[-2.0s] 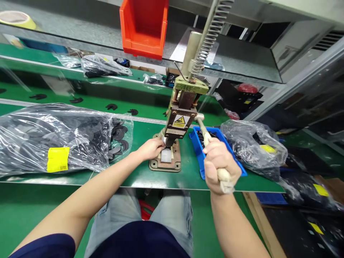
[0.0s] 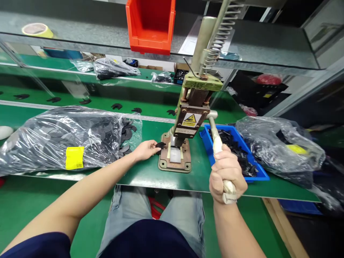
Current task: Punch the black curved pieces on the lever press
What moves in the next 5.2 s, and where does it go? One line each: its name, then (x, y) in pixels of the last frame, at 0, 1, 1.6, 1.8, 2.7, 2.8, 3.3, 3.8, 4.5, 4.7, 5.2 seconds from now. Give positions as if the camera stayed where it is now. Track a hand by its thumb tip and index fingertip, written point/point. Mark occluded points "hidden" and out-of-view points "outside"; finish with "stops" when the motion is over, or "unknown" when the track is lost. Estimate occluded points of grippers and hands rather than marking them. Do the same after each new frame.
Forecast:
tape-wrapped press lever: (218, 145) (221, 146) (218, 143) (218, 142) (216, 143) (216, 143) (216, 142) (216, 143) (216, 143) (216, 142) (253, 107)
flat black curved piece: (160, 145) hidden (174, 147) stops
flat black curved piece: hidden hidden (133, 128) (131, 129) (158, 142) (155, 141) (159, 146) (164, 145) (168, 144) (168, 147) (169, 147)
right hand: (212, 171)/(215, 178) (214, 172)/(216, 179) (213, 170)/(215, 177) (213, 169)/(214, 176) (213, 170)/(214, 177) (213, 171)/(215, 177) (212, 170)/(214, 177) (213, 170)/(215, 176) (214, 171)/(215, 177) (215, 170)/(217, 177) (255, 116)/(266, 96)

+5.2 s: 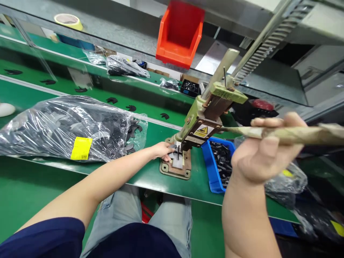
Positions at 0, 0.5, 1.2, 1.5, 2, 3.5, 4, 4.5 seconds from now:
tape-wrapped press lever: (269, 134) (273, 140) stops
narrow black plastic clip: (178, 153) (176, 156) (182, 181) (185, 184) (188, 186) hidden hidden hidden
flat black curved piece: (178, 152) (174, 157) (178, 181) (179, 183) (184, 193) hidden hidden hidden
flat black curved piece: (172, 152) (169, 154) (169, 175) (171, 179) (177, 189) hidden hidden hidden
left hand: (176, 150)/(175, 152) (174, 152)/(170, 155) (181, 174)/(171, 176) (178, 168)/(170, 166) (186, 178)/(171, 177) (163, 166)/(158, 169) stops
right hand: (269, 141)/(279, 127) (196, 165)/(198, 159) (175, 178)/(174, 177) (179, 181)/(177, 178) (183, 188)/(182, 185) (223, 159)/(226, 156) (221, 171)/(223, 168) (219, 170)/(221, 167)

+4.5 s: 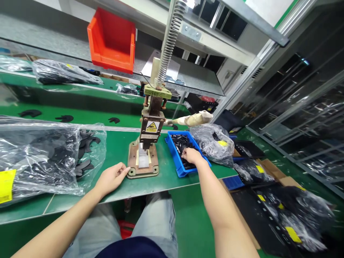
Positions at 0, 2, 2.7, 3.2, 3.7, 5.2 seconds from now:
narrow black plastic clip: (183, 154) (77, 227) (102, 206) (138, 187) (132, 188) (135, 185)
right hand: (181, 155)/(182, 152) (103, 229)/(94, 225) (119, 210)/(112, 206) (147, 190)/(145, 186) (145, 190)/(144, 186) (146, 191)/(143, 188)

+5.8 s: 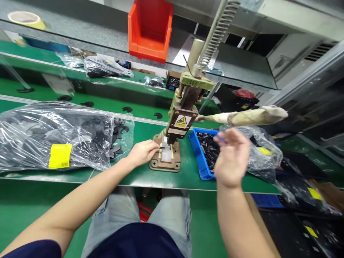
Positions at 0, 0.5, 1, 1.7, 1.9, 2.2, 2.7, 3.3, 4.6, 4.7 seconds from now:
tape-wrapped press lever: (238, 118) (217, 136) (204, 142) stops
narrow black plastic clip: (161, 148) (168, 148) stops
flat black curved piece: hidden hidden hidden (128, 137) (126, 139) (128, 135) (162, 149) (162, 150) (165, 147) (165, 147)
flat black curved piece: hidden hidden hidden hidden hidden hidden hidden hidden (134, 134) (146, 141)
left hand: (158, 150)/(160, 150) (162, 149)/(166, 149) (136, 131)/(136, 128) (126, 142)/(129, 135) (124, 143)/(127, 137) (127, 139)/(126, 139) (166, 143)/(161, 144) (169, 149)/(167, 146) (135, 135)/(133, 135) (146, 139)/(144, 140)
right hand: (225, 147)/(228, 133) (217, 150)/(219, 157) (198, 166)/(200, 173) (199, 166)/(201, 173) (199, 166)/(200, 172) (199, 166)/(200, 173) (199, 167)/(201, 173) (199, 168)/(201, 174) (199, 165)/(201, 173) (199, 165)/(202, 173)

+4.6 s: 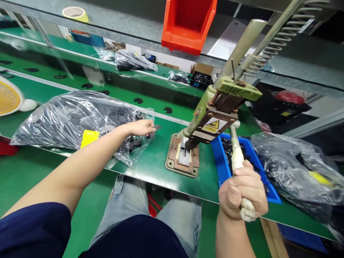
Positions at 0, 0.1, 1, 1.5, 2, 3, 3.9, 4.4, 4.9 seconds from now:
tape-wrapped press lever: (238, 156) (237, 156) (239, 156) (240, 156) (312, 136) (325, 139) stops
narrow black plastic clip: (185, 150) (185, 150) (185, 150) (185, 150) (183, 151) (184, 173) (201, 178) (243, 125) hidden
flat black curved piece: (185, 150) (185, 150) (185, 150) (185, 150) (181, 150) (180, 171) (194, 180) (240, 124) hidden
flat black curved piece: (154, 130) (165, 140) (178, 148) (178, 149) (174, 149) (172, 168) (188, 181) (239, 124) hidden
left hand: (155, 132)/(153, 132) (166, 139)/(163, 139) (183, 148)/(177, 147) (182, 148)/(178, 148) (179, 148)/(172, 149) (182, 165)/(172, 163) (178, 169)/(172, 170) (166, 163)/(163, 166) (166, 164)/(162, 166)
right hand: (231, 184)/(232, 193) (232, 184)/(233, 194) (234, 185)/(233, 195) (232, 185)/(233, 195) (266, 154)/(303, 139) (181, 174)/(181, 170) (201, 179)/(197, 177) (238, 123)/(241, 123) (238, 148)/(241, 146)

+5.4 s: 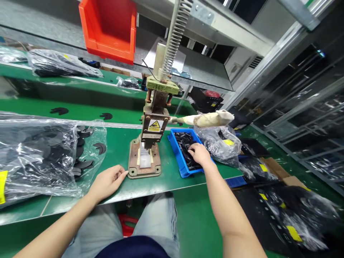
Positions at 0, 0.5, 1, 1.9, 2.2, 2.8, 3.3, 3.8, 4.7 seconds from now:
tape-wrapped press lever: (203, 120) (203, 120) (203, 120) (198, 120) (187, 141) (177, 143) stops
narrow black plastic clip: (190, 150) (168, 173) (150, 188) (142, 152) stops
flat black curved piece: hidden hidden hidden hidden hidden (101, 145) (109, 141) (123, 150) (141, 154)
left hand: (127, 173)/(124, 177) (139, 181)/(140, 175) (145, 195)/(148, 187) (141, 152)/(141, 153) (143, 151)/(144, 153) (96, 146)/(106, 140) (105, 144)/(107, 143) (125, 153)/(124, 148) (146, 150)/(144, 149)
right hand: (187, 149)/(189, 148) (170, 175)/(169, 172) (155, 189)/(154, 185) (211, 125)/(205, 107) (186, 148)/(187, 155) (176, 171)/(175, 173) stops

